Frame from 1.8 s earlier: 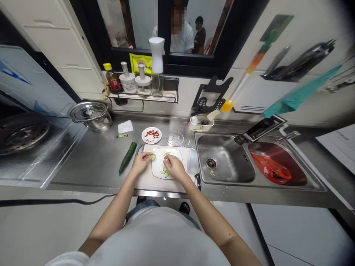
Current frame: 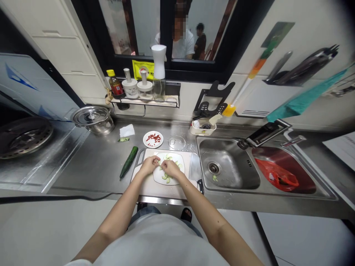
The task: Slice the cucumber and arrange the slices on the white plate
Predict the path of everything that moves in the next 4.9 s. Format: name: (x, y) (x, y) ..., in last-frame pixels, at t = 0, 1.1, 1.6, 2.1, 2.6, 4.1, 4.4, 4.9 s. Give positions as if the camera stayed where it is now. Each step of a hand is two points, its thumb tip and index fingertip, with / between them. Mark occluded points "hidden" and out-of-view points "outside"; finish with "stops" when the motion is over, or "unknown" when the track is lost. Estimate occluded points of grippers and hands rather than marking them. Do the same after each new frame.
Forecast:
thin cucumber slice: hidden hidden hidden (149, 158) (150, 158) (159, 162) stops
left hand: (158, 164)/(160, 161) (158, 164)/(160, 163) (155, 161)/(157, 159) (148, 159)/(146, 157) (149, 159)/(147, 159) (159, 160)/(159, 155) (159, 161)/(158, 157) (158, 165)/(157, 164)

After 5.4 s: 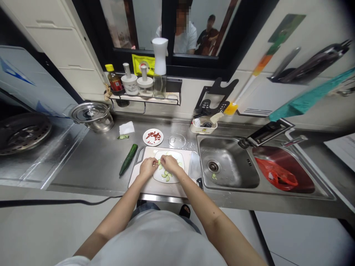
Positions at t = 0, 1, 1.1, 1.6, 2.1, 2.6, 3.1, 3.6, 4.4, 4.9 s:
small red chili piece: hidden hidden hidden hidden hidden (163, 146) (167, 148) (168, 150) (168, 155) (168, 156)
left hand: (157, 164)/(157, 164) (157, 160)/(157, 159) (155, 155)/(155, 153) (152, 141)/(152, 140) (153, 141)/(153, 142) (162, 143)/(161, 144) (164, 146)/(164, 147) (167, 150)/(166, 149) (167, 154)/(166, 154) (167, 155)/(167, 154)
right hand: (162, 160)/(161, 162) (162, 159)/(162, 160) (162, 157)/(162, 157) (165, 156)/(164, 158) (168, 153)/(166, 155) (171, 146)/(168, 146) (168, 147)/(167, 147) (171, 150)/(170, 150) (169, 154)/(169, 155) (170, 155)/(169, 155)

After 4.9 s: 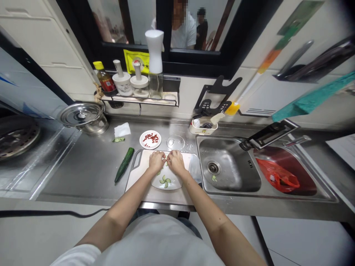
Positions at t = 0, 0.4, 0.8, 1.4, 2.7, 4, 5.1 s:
small red chili piece: hidden hidden hidden hidden (166, 156) (175, 168) (177, 167)
left hand: (165, 158)/(165, 158) (162, 155)/(163, 153) (146, 142)/(146, 141) unknown
right hand: (168, 159)/(168, 159) (170, 158)/(168, 158) (172, 158)/(170, 158) (173, 159)/(171, 159) (167, 157)/(167, 157) (178, 169)/(177, 170) (179, 168)/(178, 169)

